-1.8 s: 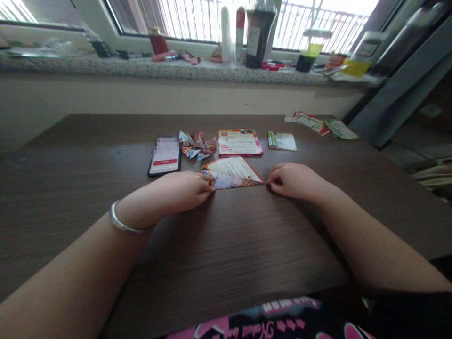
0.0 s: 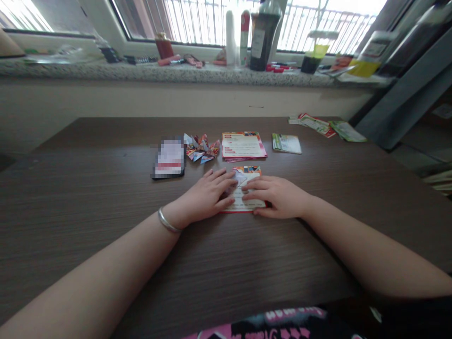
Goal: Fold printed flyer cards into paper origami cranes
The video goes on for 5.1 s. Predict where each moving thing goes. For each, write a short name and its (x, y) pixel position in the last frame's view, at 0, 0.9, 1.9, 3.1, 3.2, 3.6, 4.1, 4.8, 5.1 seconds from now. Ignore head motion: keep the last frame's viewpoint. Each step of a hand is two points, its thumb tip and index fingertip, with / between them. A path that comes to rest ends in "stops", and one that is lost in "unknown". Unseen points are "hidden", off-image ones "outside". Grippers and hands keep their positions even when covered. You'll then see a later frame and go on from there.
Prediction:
partly folded red-bordered flyer: (242, 189) (249, 179) (259, 177) (264, 181) (265, 182) (263, 180) stops
left hand: (234, 200)/(238, 183) (234, 194)/(238, 183) (237, 211)/(245, 182) (238, 214)/(251, 194) (238, 215)/(251, 194) (239, 214)/(254, 193) (238, 212)/(252, 195) (239, 210)/(248, 195) (239, 210)/(248, 195)
right hand: (255, 215)/(244, 202) (252, 205)/(244, 191) (260, 179)/(264, 181) (266, 181)/(273, 182) (266, 181)/(273, 182) (259, 181)/(264, 180) (254, 188)/(259, 188) (254, 185)/(259, 187) (251, 185)/(257, 185)

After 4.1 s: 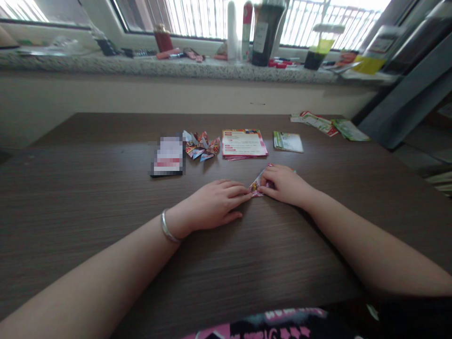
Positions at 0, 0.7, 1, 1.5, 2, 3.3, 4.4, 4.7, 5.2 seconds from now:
partly folded red-bordered flyer: (267, 182) (266, 182) (265, 181) (267, 181) (267, 182) (259, 175) stops
left hand: (241, 214)/(256, 197) (242, 213)/(252, 196) (242, 212)/(252, 196) (242, 213)/(250, 196) (239, 209)/(246, 200) (239, 210)/(248, 197) (240, 209)/(249, 196) (238, 210)/(244, 201) (236, 210)/(241, 204)
right hand: (258, 189)/(263, 188) (258, 186)/(263, 188) (255, 186)/(261, 185) (254, 189)/(260, 190) (255, 189)/(262, 191) (255, 195)/(248, 195) (268, 186)/(270, 191) (279, 184)/(277, 187) (284, 182)/(284, 185)

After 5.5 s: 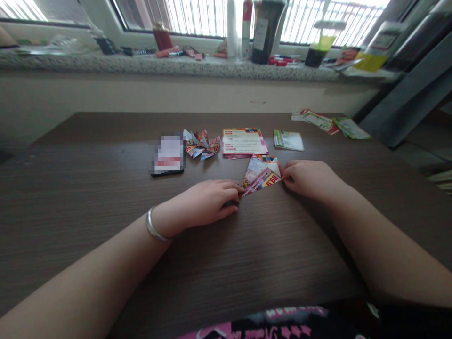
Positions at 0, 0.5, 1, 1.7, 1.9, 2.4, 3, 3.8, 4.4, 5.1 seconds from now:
partly folded red-bordered flyer: (262, 174) (252, 179) (247, 183) (245, 182) (244, 183) (244, 184) (242, 184) stops
left hand: (237, 208)/(241, 203) (243, 208)/(242, 211) (243, 209)/(249, 200) (247, 221)/(248, 193) (247, 221)/(245, 180) (245, 209)/(244, 179) (236, 193)/(233, 173) (228, 176)/(226, 153) (228, 186)/(236, 182) (218, 197)/(219, 188)
right hand: (286, 179)/(286, 182) (270, 177)/(275, 179) (261, 180)/(265, 177) (256, 179)/(256, 171) (256, 181)/(254, 172) (253, 188)/(246, 169) (262, 172)/(256, 175) (253, 198)/(243, 182) (256, 197)/(245, 181) (264, 193)/(252, 181)

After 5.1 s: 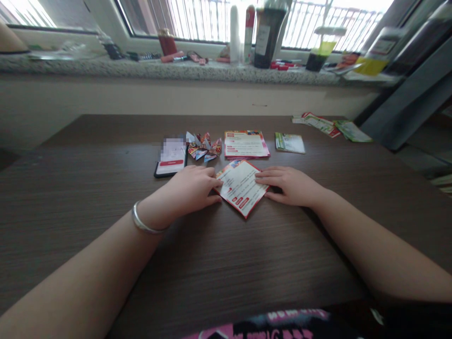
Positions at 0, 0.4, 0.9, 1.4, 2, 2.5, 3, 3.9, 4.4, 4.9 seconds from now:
partly folded red-bordered flyer: (242, 186) (241, 183) (242, 174) (243, 176) (243, 179) (243, 177) (241, 173) (242, 185) (242, 179) (242, 175)
left hand: (221, 197)/(221, 190) (218, 195)/(218, 191) (222, 183)/(217, 186) (230, 183)/(216, 177) (223, 182)/(220, 175) (228, 183)/(226, 177) (223, 178)/(230, 180) (232, 198)/(235, 197) (235, 200)/(241, 199) (237, 203)/(239, 203)
right hand: (266, 195)/(254, 183) (267, 186)/(258, 187) (266, 181)/(264, 188) (255, 184)/(261, 177) (260, 184)/(259, 176) (262, 178)/(259, 175) (265, 179)/(262, 179) (262, 201)/(259, 201) (259, 198)/(252, 199) (257, 197)/(254, 200)

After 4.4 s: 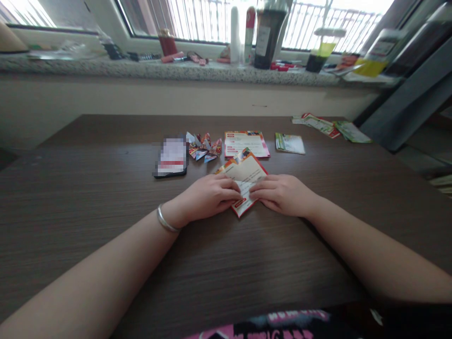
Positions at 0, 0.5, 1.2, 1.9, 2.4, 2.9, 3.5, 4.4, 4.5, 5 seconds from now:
partly folded red-bordered flyer: (244, 181) (243, 177) (242, 173) (241, 177) (240, 177) (241, 176) (241, 176) (240, 172) stops
left hand: (237, 202)/(242, 201) (238, 205)/(240, 205) (238, 191)/(234, 196) (234, 189)/(229, 192) (230, 187)/(226, 187) (230, 182)/(226, 184) (230, 182)/(226, 181) (238, 191)/(239, 186) stops
right hand: (260, 200)/(253, 201) (258, 199)/(255, 202) (256, 196)/(251, 197) (258, 191)/(257, 190) (256, 191)/(252, 191) (256, 190)/(253, 189) (256, 190)/(253, 189) (256, 188)/(252, 186) stops

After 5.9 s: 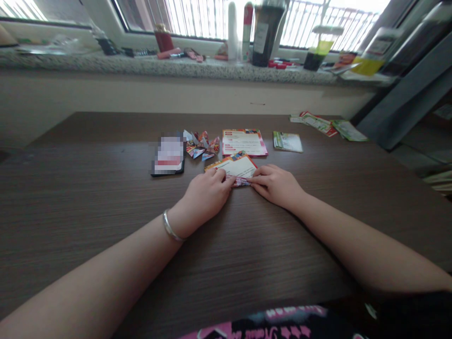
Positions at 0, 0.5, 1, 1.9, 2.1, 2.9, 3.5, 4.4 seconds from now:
left hand: (230, 187)/(234, 180) (235, 193)/(241, 180) (238, 195)/(243, 183) (234, 197)/(243, 186) (234, 197)/(243, 186) (234, 197)/(242, 186) (236, 197)/(245, 186) (216, 190)/(223, 188)
right hand: (252, 184)/(247, 183) (253, 185)/(247, 182) (254, 188)/(244, 185) (259, 187)/(257, 188) (264, 186)/(263, 188) (271, 178)/(271, 181) (255, 190)/(249, 188) (257, 189)/(250, 188)

